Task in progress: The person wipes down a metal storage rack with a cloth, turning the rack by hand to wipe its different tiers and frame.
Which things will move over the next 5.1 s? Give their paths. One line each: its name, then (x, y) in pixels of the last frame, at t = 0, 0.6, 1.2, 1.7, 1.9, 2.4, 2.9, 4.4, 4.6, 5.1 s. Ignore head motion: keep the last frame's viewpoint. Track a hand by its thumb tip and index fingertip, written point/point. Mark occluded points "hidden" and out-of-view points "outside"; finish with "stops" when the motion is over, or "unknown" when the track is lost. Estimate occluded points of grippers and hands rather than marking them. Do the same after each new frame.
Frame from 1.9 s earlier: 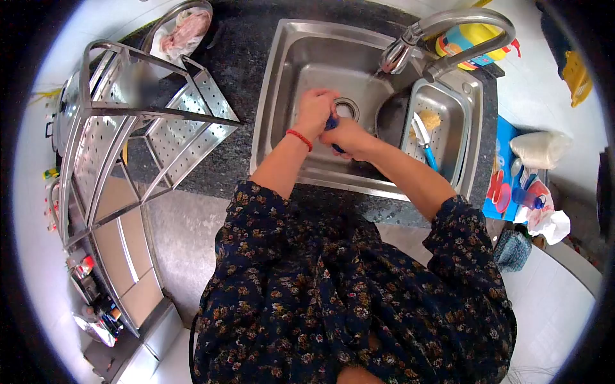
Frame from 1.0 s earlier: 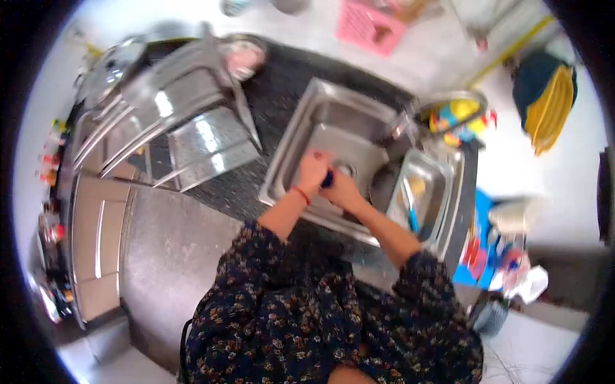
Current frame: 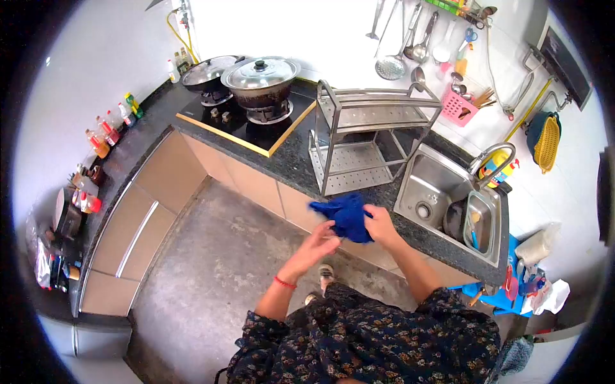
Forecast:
blue cloth: (347, 217) (391, 118) (334, 104) (326, 101) (392, 146) (332, 114) (422, 118) (410, 138) (414, 133) (415, 131)
tiered metal storage rack: (367, 136) (367, 136) (361, 125) (355, 118) (331, 99) (350, 87) (357, 92) (342, 106) (344, 103) (352, 108)
left hand: (331, 235)/(332, 222) (312, 115)/(308, 102) (324, 110)/(331, 108) (326, 111)/(330, 118) (315, 96)/(320, 85) (329, 101)/(333, 95) (330, 97)/(325, 99) (327, 103)/(315, 88) stops
right hand: (361, 209)/(358, 206) (410, 108)/(404, 94) (318, 91)/(321, 85) (348, 102)/(353, 92) (408, 128)/(417, 122) (357, 95)/(360, 91) (440, 94)/(443, 96) (411, 118)/(425, 123) (412, 112)/(423, 120) (418, 126)/(427, 122)

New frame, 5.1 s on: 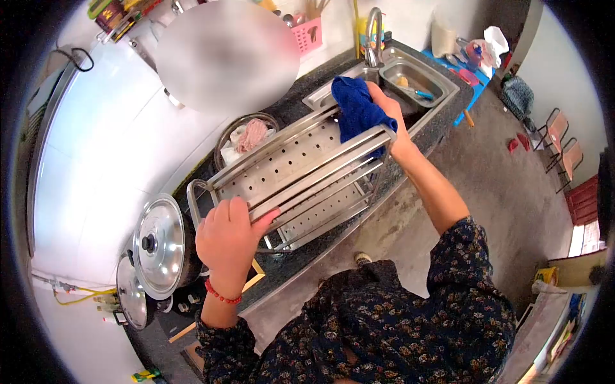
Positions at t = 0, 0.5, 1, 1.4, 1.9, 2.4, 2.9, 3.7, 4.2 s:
blue cloth: (360, 110) (425, 157) (360, 162) (391, 171) (298, 225) (371, 251) (353, 170) (372, 205) (292, 255)
tiered metal storage rack: (293, 178) (306, 177) (298, 189) (301, 197) (305, 196) (287, 203) (294, 187) (302, 198) (299, 210)
left hand: (276, 212)/(240, 220) (276, 209)/(245, 217) (281, 203)/(246, 214) (278, 202)/(251, 208) (279, 198)/(260, 196) (249, 205)/(229, 200) (245, 203)/(227, 202) (261, 194)/(243, 197) (267, 201)/(259, 188)
right hand: (358, 103)/(355, 88) (399, 139)/(415, 107) (377, 160)/(394, 142) (390, 158)/(403, 151) (253, 244)/(248, 225) (424, 230)/(401, 203) (354, 159)/(370, 135) (397, 194)/(399, 180) (275, 246)/(293, 214)

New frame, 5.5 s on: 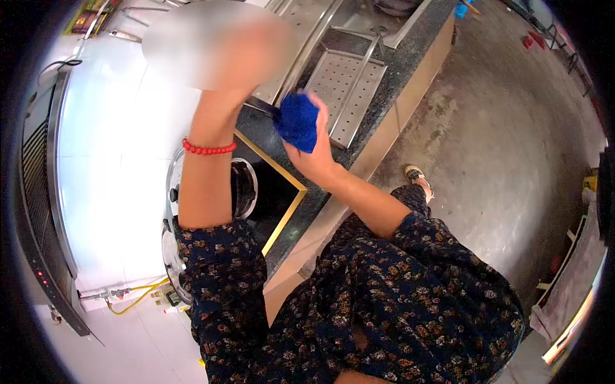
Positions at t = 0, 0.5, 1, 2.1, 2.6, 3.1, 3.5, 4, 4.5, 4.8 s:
blue cloth: (298, 121) (387, 39) (330, 106) (312, 105) outside outside (204, 118) (259, 63) (320, 5) (275, 58)
tiered metal storage rack: (322, 67) (311, 59) (291, 70) (258, 59) (285, 70) (242, 71) (231, 74) (238, 78) (242, 71) (253, 64)
left hand: (275, 21)/(265, 33) (270, 26)/(260, 39) (254, 30)/(246, 44) (226, 111)/(213, 100) (162, 108)/(157, 102) (176, 122)/(202, 102) (170, 117)/(183, 97) (181, 111)/(195, 103) (188, 115)/(206, 107) (189, 117)/(205, 106)
right hand: (288, 135)/(303, 96) (376, 33)/(391, 29) (333, 115)/(323, 94) (305, 109)/(316, 66) outside outside (212, 114)/(196, 109) (272, 50)/(250, 46) outside (253, 72)/(251, 66)

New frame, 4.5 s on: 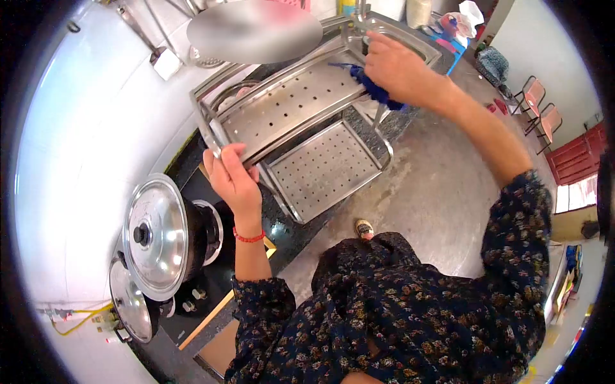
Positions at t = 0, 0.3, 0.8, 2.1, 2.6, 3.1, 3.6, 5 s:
blue cloth: (375, 86) (330, 123) (295, 148) (305, 75) (247, 135) (263, 109) (272, 97) (271, 111)
tiered metal storage rack: (298, 125) (304, 120) (310, 108) (289, 118) (298, 113) (296, 115) (298, 111) (280, 120)
left hand: (226, 150)/(242, 147) (224, 153)/(239, 144) (230, 154)/(237, 138) (244, 156)/(224, 143) (241, 155)/(228, 140) (243, 156)/(225, 139) (247, 156)/(226, 146) (261, 153)/(220, 152)
right hand: (386, 81)/(380, 75) (305, 129)/(304, 122) (299, 139)/(290, 129) (308, 71)/(301, 63) (280, 130)/(263, 132) (275, 111)/(260, 94) (235, 125)/(219, 118) (281, 127)/(264, 129)

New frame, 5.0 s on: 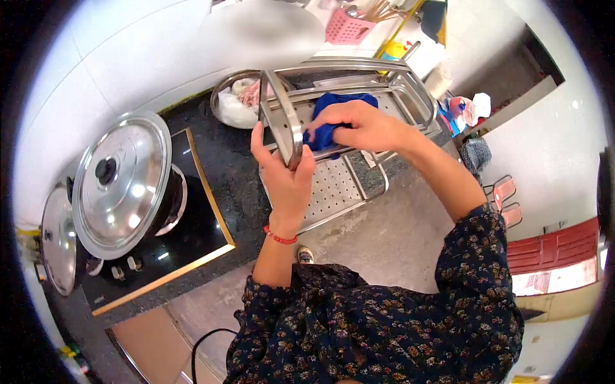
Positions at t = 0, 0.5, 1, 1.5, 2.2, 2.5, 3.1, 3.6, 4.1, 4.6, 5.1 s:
blue cloth: (336, 117) (380, 111) (343, 103) (356, 109) (307, 98) (326, 179) (308, 178) (338, 191) (303, 205) (318, 173) (320, 173)
tiered metal storage rack: (341, 130) (350, 133) (363, 125) (359, 132) (343, 130) (351, 130) (364, 141) (374, 143) (381, 153) stops
left hand: (307, 149)/(261, 126) (302, 148)/(272, 123) (302, 143)/(284, 123) (315, 144)/(286, 125) (321, 155)/(310, 151) (320, 169)/(305, 155) (358, 100)/(350, 78) (338, 107)/(351, 90) (333, 104)/(353, 89) (334, 101)/(346, 88) (336, 102)/(346, 90)
right hand: (338, 135)/(319, 129) (395, 106)/(396, 106) (322, 134)/(305, 122) (368, 93)/(374, 99) (294, 159)/(294, 155) (320, 235)/(312, 224) (311, 175)/(311, 157) (318, 193)/(342, 174) (305, 215)/(304, 193) (318, 181)/(330, 155) (322, 183)/(331, 159)

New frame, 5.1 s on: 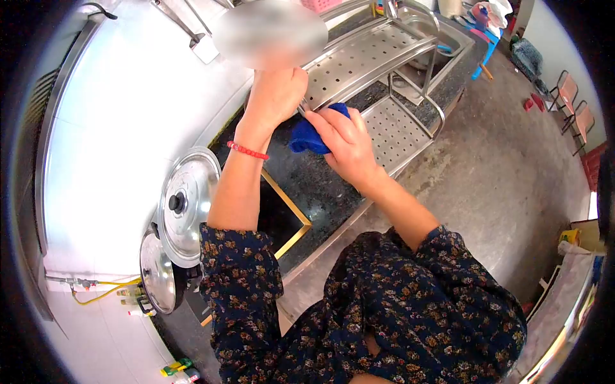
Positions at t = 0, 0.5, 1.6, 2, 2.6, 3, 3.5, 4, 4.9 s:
blue cloth: (315, 132) (310, 124) (316, 132) (300, 126) (389, 172) (360, 155) (250, 81) (337, 153) outside
tiered metal storage rack: (370, 82) (369, 79) (373, 79) (372, 79) (353, 78) (353, 78) (353, 82) (358, 80) (360, 74)
left hand: (297, 67)/(305, 52) (298, 68)/(307, 51) (295, 69)/(303, 51) (292, 52)/(308, 61) (384, 198)/(363, 166) (316, 165)/(312, 154) (330, 132)/(329, 140) (343, 145)/(337, 134) (314, 140)/(326, 152)
right hand: (328, 139)/(310, 115) (325, 133)/(307, 106) (327, 142)/(311, 119) (309, 132)/(292, 103) (388, 161)/(381, 163) (370, 136)/(364, 118) (264, 88)/(248, 72) (348, 167)/(340, 154) (400, 6)/outside

